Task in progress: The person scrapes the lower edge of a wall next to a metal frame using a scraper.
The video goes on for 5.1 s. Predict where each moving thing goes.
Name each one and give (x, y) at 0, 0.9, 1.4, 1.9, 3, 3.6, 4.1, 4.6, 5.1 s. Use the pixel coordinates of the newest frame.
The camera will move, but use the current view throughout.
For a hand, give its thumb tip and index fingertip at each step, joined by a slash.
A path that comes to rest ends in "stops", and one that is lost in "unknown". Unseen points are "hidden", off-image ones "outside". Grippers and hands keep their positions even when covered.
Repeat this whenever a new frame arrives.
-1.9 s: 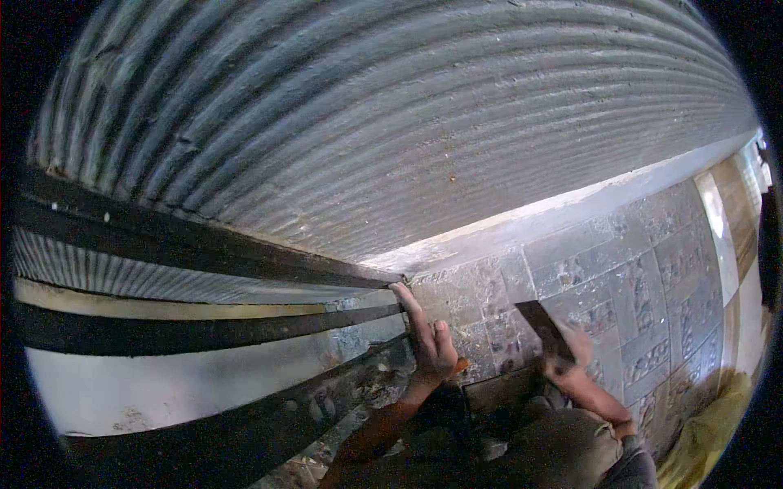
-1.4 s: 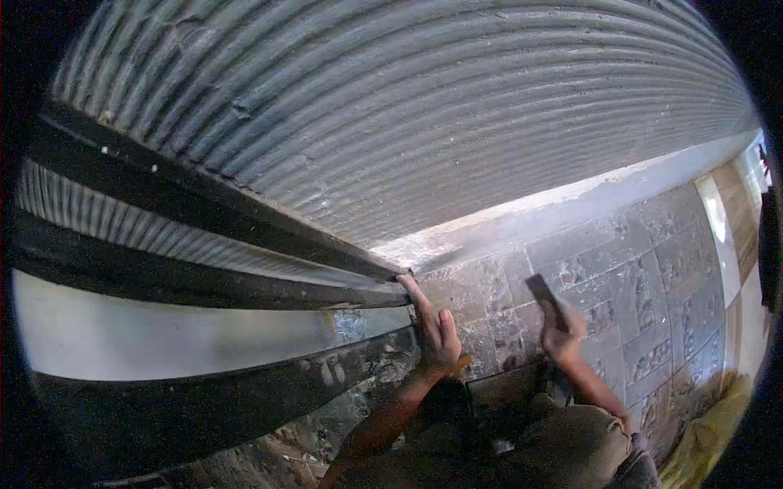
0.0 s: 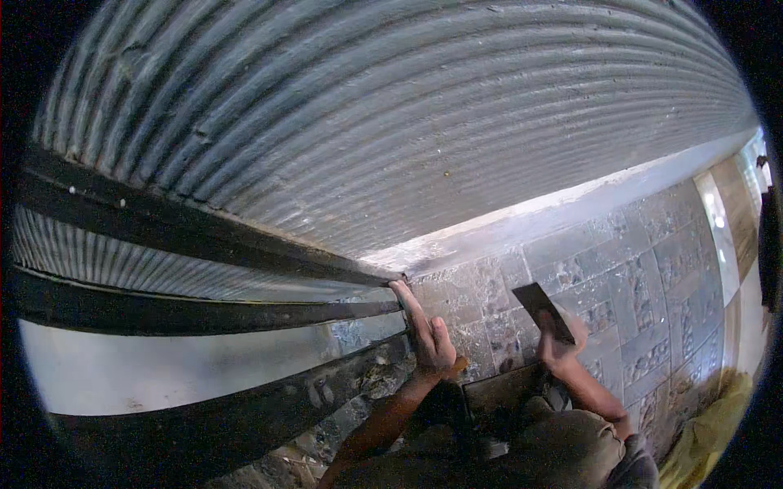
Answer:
flat metal scraper blade: (542, 312) (461, 289) (457, 281) (454, 263) (533, 321) (539, 305) (523, 306) (458, 281) (456, 259)
left hand: (435, 318)/(399, 286) (439, 314)/(398, 287) (438, 316)/(401, 290) (441, 324)/(408, 290) (441, 333)/(407, 292) (437, 338)/(405, 298) (442, 332)/(409, 293) stops
right hand: (537, 311)/(537, 289) (474, 304)/(464, 276) (470, 294)/(462, 268) (478, 282)/(468, 264) (533, 318)/(532, 297) (533, 301)/(531, 286) (525, 318)/(521, 298) (472, 297)/(462, 273) (471, 277)/(462, 260)

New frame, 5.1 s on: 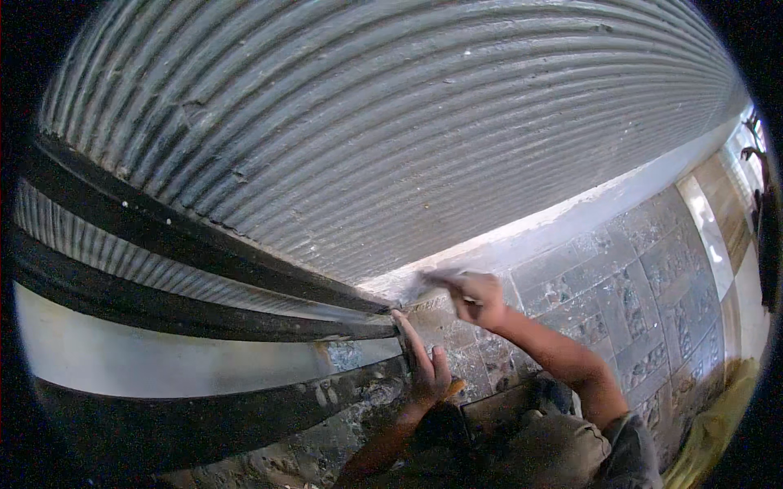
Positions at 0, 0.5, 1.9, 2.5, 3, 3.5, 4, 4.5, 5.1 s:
flat metal scraper blade: (445, 284) (547, 324) (461, 298) (436, 311) (455, 281) (467, 287) (552, 312) (540, 318) (495, 331)
left hand: (436, 346)/(403, 316) (447, 344)/(413, 312) (450, 342)/(371, 344) (409, 314)/(331, 340) (390, 310)/(327, 328) (397, 312)/(331, 335) stops
right hand: (460, 299)/(451, 284) (533, 324)/(532, 300) (462, 297)/(458, 278) (444, 312)/(436, 288) (476, 293)/(471, 276) (483, 292)/(482, 281) (548, 311)/(549, 299) (540, 323)/(541, 315) (500, 336)/(495, 326)

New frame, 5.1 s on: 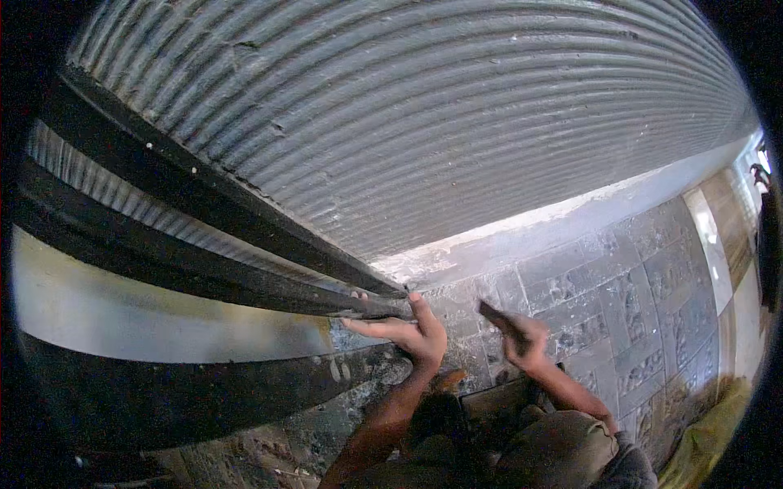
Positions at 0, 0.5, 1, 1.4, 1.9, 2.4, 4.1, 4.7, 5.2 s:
flat metal scraper blade: (502, 322) (491, 304) (452, 294) (534, 329) (522, 326) (480, 311) (461, 328) stops
right hand: (506, 327)/(502, 316) (497, 305)/(495, 293) (453, 319)/(441, 289) (522, 336)/(520, 309) (517, 342)/(511, 317) (478, 318)/(472, 300) (465, 340)/(466, 332) (467, 329)/(472, 325) (466, 330)/(469, 325)

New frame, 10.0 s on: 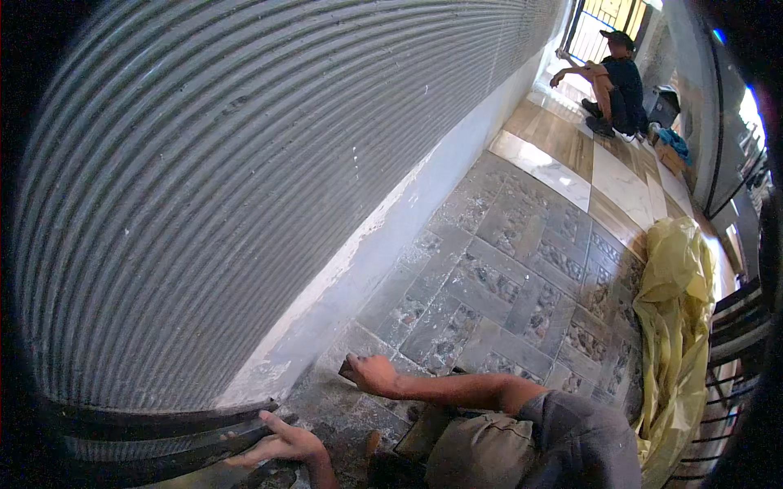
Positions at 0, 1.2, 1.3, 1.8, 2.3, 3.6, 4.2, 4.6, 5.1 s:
flat metal scraper blade: (349, 369) (347, 382) (346, 383) (345, 384) (348, 374) (338, 383) (375, 366) (355, 371) (316, 382)
right hand: (353, 374)/(354, 364) (347, 382)/(346, 378) (346, 382)/(349, 379) (345, 382)/(352, 381) (347, 376)/(354, 372) (350, 385)/(337, 376) (375, 368)/(351, 351) (361, 372)/(354, 361) (327, 379)/(313, 370)

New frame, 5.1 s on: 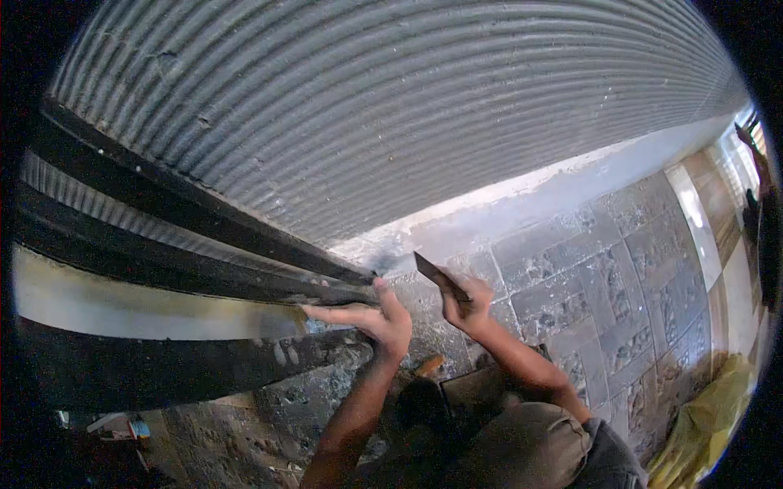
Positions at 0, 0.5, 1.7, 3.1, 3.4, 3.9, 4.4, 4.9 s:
flat metal scraper blade: (440, 278) (386, 267) (441, 253) (398, 289) (532, 304) (499, 300) (467, 292) (440, 283)
right hand: (451, 281)/(449, 265) (405, 278)/(392, 261) (456, 268)/(451, 253) (403, 295)/(395, 278) (530, 307)/(534, 291) (503, 304)/(503, 290) (473, 300)/(470, 282) (450, 285)/(442, 270)

